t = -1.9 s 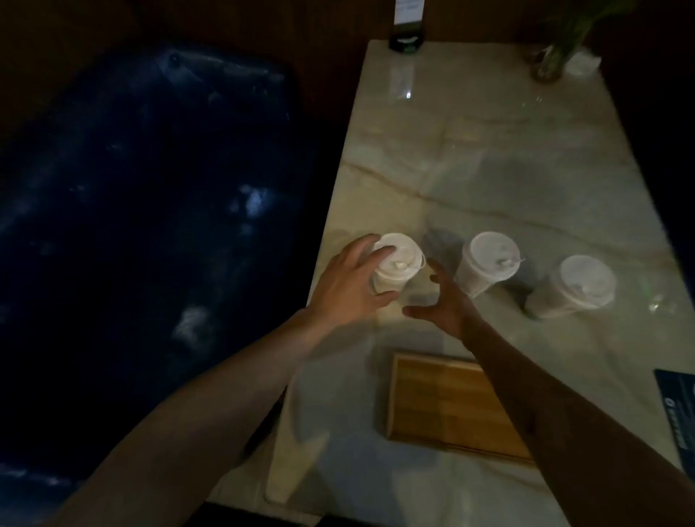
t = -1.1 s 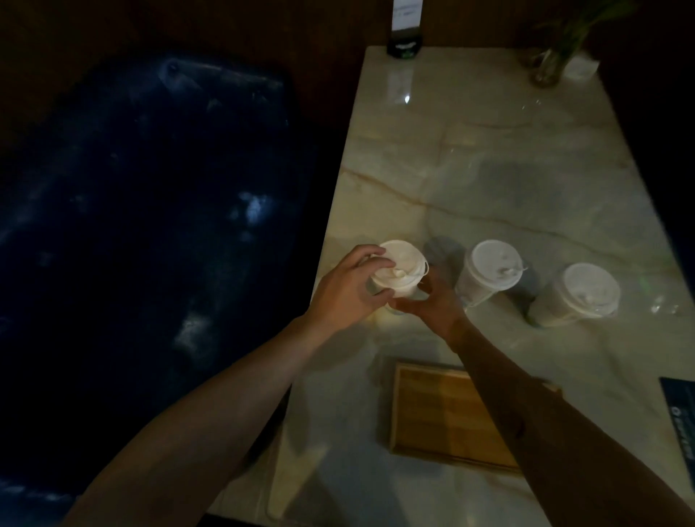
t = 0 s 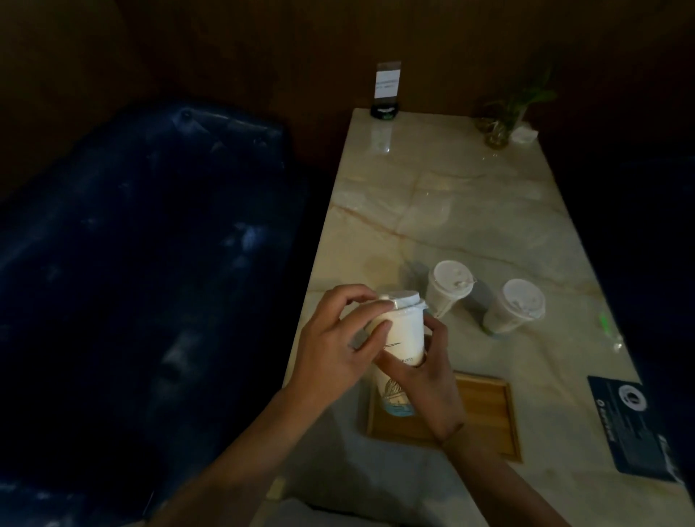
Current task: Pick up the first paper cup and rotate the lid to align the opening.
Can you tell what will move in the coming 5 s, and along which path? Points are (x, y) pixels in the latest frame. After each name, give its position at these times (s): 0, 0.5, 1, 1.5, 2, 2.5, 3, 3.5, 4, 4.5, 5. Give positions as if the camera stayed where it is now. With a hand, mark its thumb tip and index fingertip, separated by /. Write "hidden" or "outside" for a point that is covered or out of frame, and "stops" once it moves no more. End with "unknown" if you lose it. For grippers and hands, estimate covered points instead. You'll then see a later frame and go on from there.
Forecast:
white lidded paper cup: (399, 351) (407, 363) (398, 375) (396, 366) (391, 363) (406, 349) (398, 359) (400, 337) (404, 357) (396, 334) (407, 350)
left hand: (384, 318)/(385, 300) (390, 326)/(391, 313) (387, 335)/(387, 327) (379, 325)/(377, 315) (372, 324)/(372, 315) (391, 307)/(386, 298) (374, 316)/(374, 309) (389, 303)/(388, 295) (381, 318)/(381, 308) (383, 310)/(383, 304) (385, 320)/(383, 309)
right hand: (375, 356)/(411, 315) (383, 352)/(414, 318) (371, 363)/(407, 330) (371, 356)/(393, 321) (363, 350)/(403, 315) (379, 339)/(413, 302) (377, 353)/(401, 319) (369, 335)/(408, 299) (385, 360)/(394, 317) (361, 336)/(401, 298) (378, 350)/(402, 307)

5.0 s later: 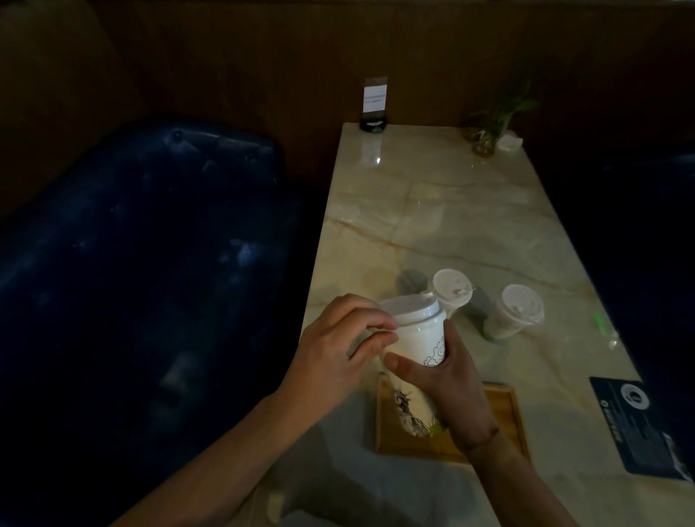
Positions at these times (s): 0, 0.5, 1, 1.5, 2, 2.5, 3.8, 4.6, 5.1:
white lidded paper cup: (415, 363) (407, 363) (410, 340) (430, 370) (408, 353) (427, 340) (414, 334) (404, 344) (414, 336)
left hand: (392, 334)/(389, 322) (385, 330)/(383, 322) (401, 318)/(396, 309) (399, 341)/(395, 331) (397, 323)/(392, 316) (402, 320)/(397, 307) (396, 314)/(391, 305) (382, 312)/(381, 306) (400, 313)/(398, 304)
right hand: (386, 364)/(406, 319) (388, 369)/(410, 322) (378, 344)/(414, 299) (406, 372)/(414, 318) (379, 352)/(404, 306) (399, 340)/(428, 292) (390, 338)/(413, 292) (372, 345)/(408, 298) (384, 336)/(415, 289)

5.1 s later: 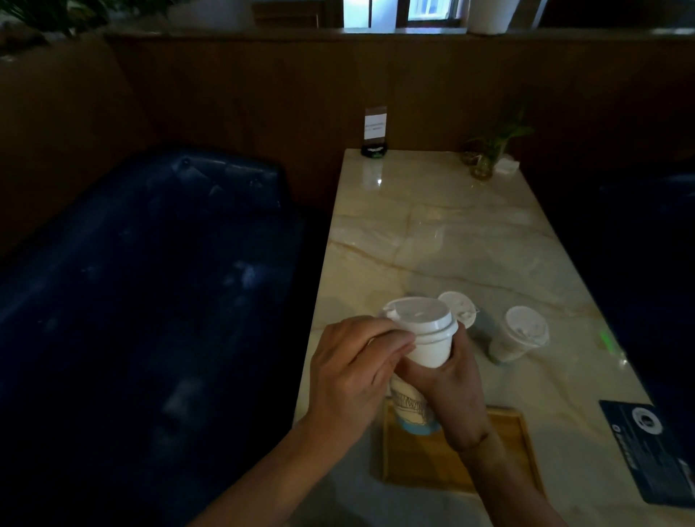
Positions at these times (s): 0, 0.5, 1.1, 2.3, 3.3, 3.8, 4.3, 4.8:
white lidded paper cup: (420, 362) (418, 382) (415, 389) (409, 388) (409, 412) (410, 423) (413, 395) (418, 410)
left hand: (407, 339)/(404, 330) (390, 352)/(396, 345) (391, 353)/(393, 342) (390, 364)/(385, 347) (400, 368)/(401, 360) (396, 379)/(397, 371) (400, 391)/(398, 352) (409, 431)/(405, 387)
right hand: (391, 362)/(420, 314) (395, 387)/(402, 337) (402, 386)/(394, 342) (383, 396)/(395, 346) (380, 407)/(404, 360) (381, 417)/(403, 370) (403, 411)/(411, 364) (416, 444)/(418, 390)

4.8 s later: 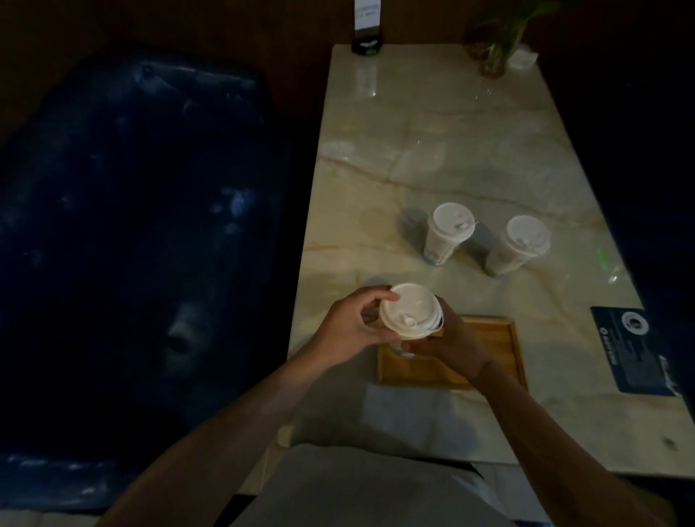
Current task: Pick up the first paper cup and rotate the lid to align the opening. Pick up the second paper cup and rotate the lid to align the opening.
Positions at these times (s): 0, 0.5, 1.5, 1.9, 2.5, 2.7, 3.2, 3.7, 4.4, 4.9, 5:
white lidded paper cup: (409, 319) (406, 330) (403, 333) (395, 339) stops
white lidded paper cup: (447, 233) (447, 233) (447, 233) (447, 233) (447, 233) (453, 229) (448, 235) (450, 227) (452, 261) (423, 291) (415, 298)
left hand: (400, 339)/(397, 299) (392, 351)/(393, 313) (391, 361)/(389, 297) (375, 348)/(375, 295) (443, 246)/(443, 218) (459, 246)/(457, 217) (458, 241)/(461, 223) (454, 220)/(462, 199) (439, 210)/(444, 191) (399, 246)/(405, 235) (395, 253)/(398, 243)
right hand: (407, 351)/(411, 301) (400, 362)/(413, 314) (396, 364)/(408, 313) (450, 362)/(448, 325) (458, 289)/(472, 269) (448, 273)/(467, 246) (437, 256)/(449, 233) (440, 238)/(459, 224) (449, 240)/(451, 231) (406, 282)/(432, 250) (399, 288)/(427, 254)

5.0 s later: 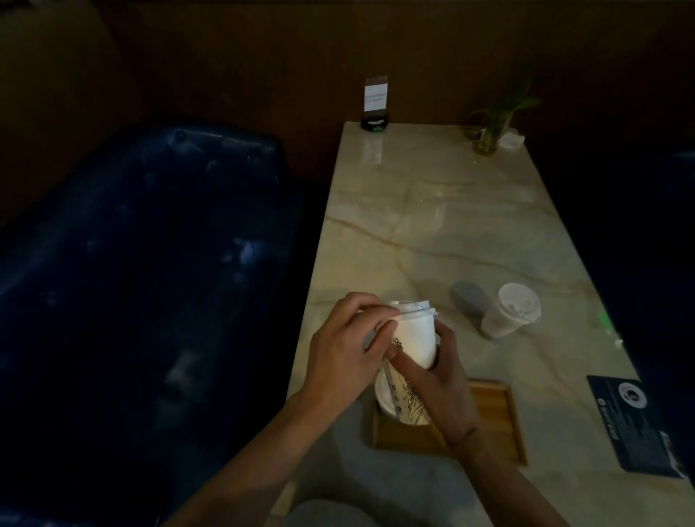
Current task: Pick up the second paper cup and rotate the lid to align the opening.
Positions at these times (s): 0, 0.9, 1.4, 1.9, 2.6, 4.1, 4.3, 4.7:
white lidded paper cup: (409, 361) (394, 377) (399, 377) (397, 362) (408, 367) (408, 365) (406, 354) (409, 338)
left hand: (390, 319)/(393, 310) (370, 338)/(369, 328) (372, 338)/(367, 329) (374, 327)/(371, 319) (384, 336)/(375, 325) (378, 327)/(374, 317) (376, 317)/(373, 307) (389, 307)/(384, 297)
right hand: (393, 353)/(421, 319) (357, 369)/(392, 333) (363, 371)/(390, 333) (365, 357)/(407, 317) (379, 365)/(402, 323) (385, 361)/(402, 321) (385, 346)/(410, 309) (375, 336)/(414, 297)

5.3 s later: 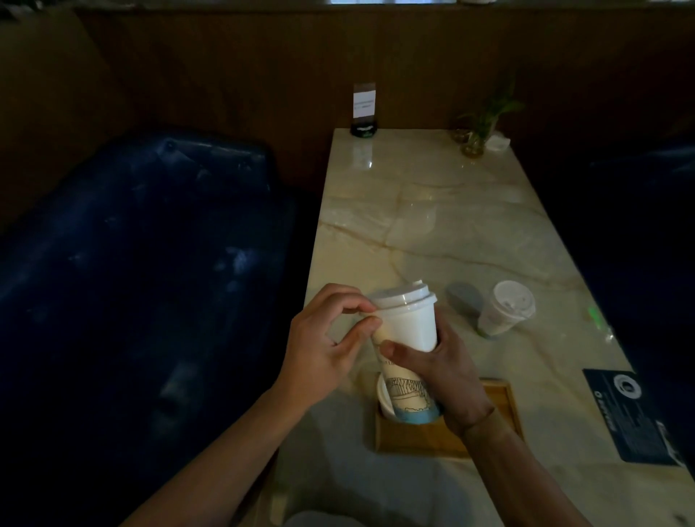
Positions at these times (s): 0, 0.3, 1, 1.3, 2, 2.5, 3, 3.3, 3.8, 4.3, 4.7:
white lidded paper cup: (407, 352) (400, 342) (415, 335) (413, 344) (410, 325) (419, 345) (406, 328) (412, 326) (414, 345) (400, 332) (403, 335)
left hand: (374, 318)/(369, 308) (374, 310)/(367, 303) (390, 298)/(385, 284) (383, 302)/(377, 291) (400, 300)/(393, 290) (392, 315)/(386, 306) (394, 309)/(387, 303) (403, 304)/(396, 296) (382, 317)/(380, 308) (387, 290)/(383, 283) (385, 295)/(384, 288)
right hand: (382, 350)/(399, 310) (370, 339)/(404, 302) (386, 327)/(401, 298) (395, 337)/(394, 309) (381, 321)/(401, 287) (396, 346)/(401, 305) (379, 332)/(392, 292) (378, 324)/(405, 287) (387, 344)/(396, 301) (365, 336)/(396, 289) (380, 351)/(393, 297)

